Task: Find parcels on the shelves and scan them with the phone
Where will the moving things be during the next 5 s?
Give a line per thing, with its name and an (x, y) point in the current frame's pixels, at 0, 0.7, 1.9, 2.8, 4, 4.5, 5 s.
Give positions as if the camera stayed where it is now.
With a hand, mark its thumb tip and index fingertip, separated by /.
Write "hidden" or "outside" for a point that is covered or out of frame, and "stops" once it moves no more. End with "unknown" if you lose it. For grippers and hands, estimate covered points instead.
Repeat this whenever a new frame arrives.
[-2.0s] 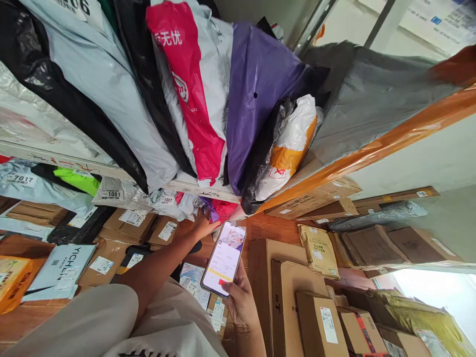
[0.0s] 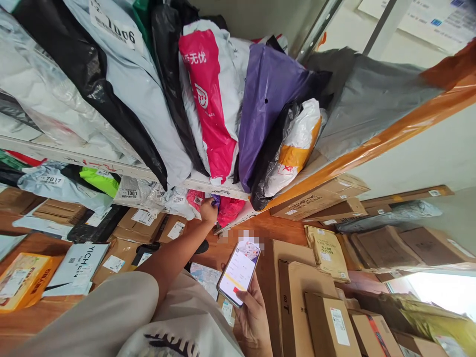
smartphone: (239, 271) (250, 279) (262, 303) (223, 259) (206, 208) stops
purple plastic mailer bag: (214, 201) (208, 205) (206, 206) (204, 208) (191, 197) (191, 197) (191, 203)
left hand: (215, 203)/(214, 200) (205, 201)/(202, 199) (202, 196)/(199, 194) (201, 197)/(200, 191) (192, 203)/(191, 202) (193, 203)/(192, 198) (191, 203)/(192, 198)
right hand: (237, 290)/(244, 260) (248, 300)/(256, 266) (273, 327)/(271, 287) (230, 267)/(227, 246) (216, 205)/(208, 203) (217, 205)/(210, 202) (206, 220)/(209, 206)

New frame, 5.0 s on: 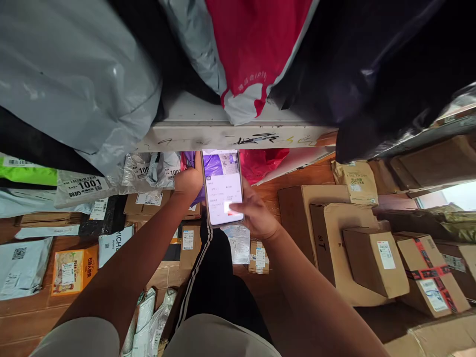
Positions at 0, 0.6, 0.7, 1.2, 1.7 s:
smartphone: (222, 185) (269, 238) (284, 248) (322, 273) (323, 293)
purple plastic mailer bag: (196, 173) (212, 177) (213, 179) (212, 176) (211, 174)
left hand: (196, 174)/(194, 165) (192, 169)/(190, 153) (193, 168)/(190, 152) (193, 167)/(190, 150) (193, 170)/(192, 147)
right hand: (230, 205)/(226, 175) (276, 279)/(265, 225) (293, 293)/(282, 235) (336, 333)/(311, 253) (338, 356)/(320, 261)

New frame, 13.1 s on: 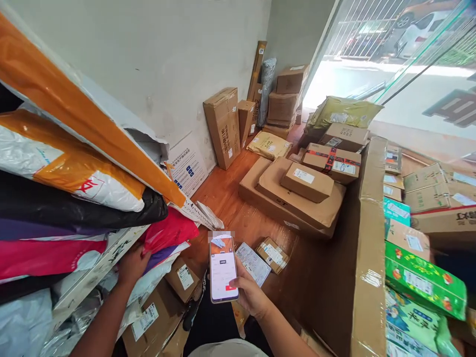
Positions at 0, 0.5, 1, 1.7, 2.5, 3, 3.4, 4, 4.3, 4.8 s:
smartphone: (222, 267) (202, 263) (194, 261) (189, 270) (172, 272) (170, 268) (172, 272) (194, 264) (208, 256) (210, 257)
pinkish-red plastic mailer bag: (168, 234) (150, 249) (148, 252) (160, 248) (171, 256) (170, 255) (169, 255) (166, 258) (170, 255) (173, 256)
left hand: (152, 247)/(149, 251) (126, 296)/(126, 295) (136, 305)/(135, 300) (155, 304)/(152, 304) (170, 306)/(166, 300) (172, 305)/(167, 299) (170, 306)/(167, 301) (169, 306)/(168, 305) (168, 308)/(168, 304) (172, 306)/(169, 298)
right hand: (230, 285)/(224, 252) (208, 276)/(202, 250) (198, 267)/(192, 252) (197, 249)/(182, 264) (170, 249)/(160, 263) (171, 247)/(158, 256) (172, 255)/(162, 257) (208, 288)/(190, 245) (217, 279)/(208, 238) (217, 276)/(209, 240)

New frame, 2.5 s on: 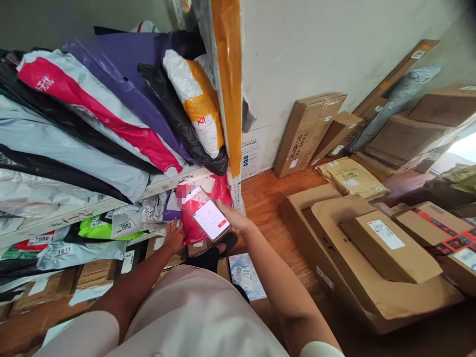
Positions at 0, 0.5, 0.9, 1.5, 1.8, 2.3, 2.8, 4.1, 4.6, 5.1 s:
smartphone: (206, 214) (206, 211) (207, 213) (227, 218) (236, 223) (237, 225) (235, 227) (235, 223) (239, 219) (245, 222)
right hand: (213, 199)/(202, 204) (214, 197)/(202, 198) (215, 201)/(205, 200) (230, 239)/(229, 204) (237, 242)/(241, 211) (237, 240)/(241, 214) (235, 241)/(242, 214) (235, 239)/(240, 214) (237, 235)/(244, 211) (241, 236)/(251, 214)

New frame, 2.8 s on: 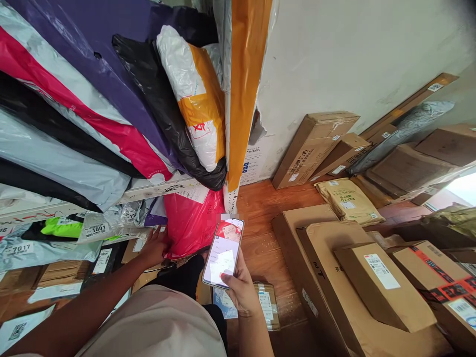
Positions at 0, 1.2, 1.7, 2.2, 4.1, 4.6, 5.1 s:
smartphone: (223, 253) (224, 250) (229, 245) (236, 251) outside outside outside
pinkish-red plastic mailer bag: (192, 220) hidden hidden hidden (205, 222) stops
right hand: (220, 275)/(233, 236) (220, 272)/(231, 237) (224, 269)/(236, 234) (229, 271)/(243, 239) outside outside outside

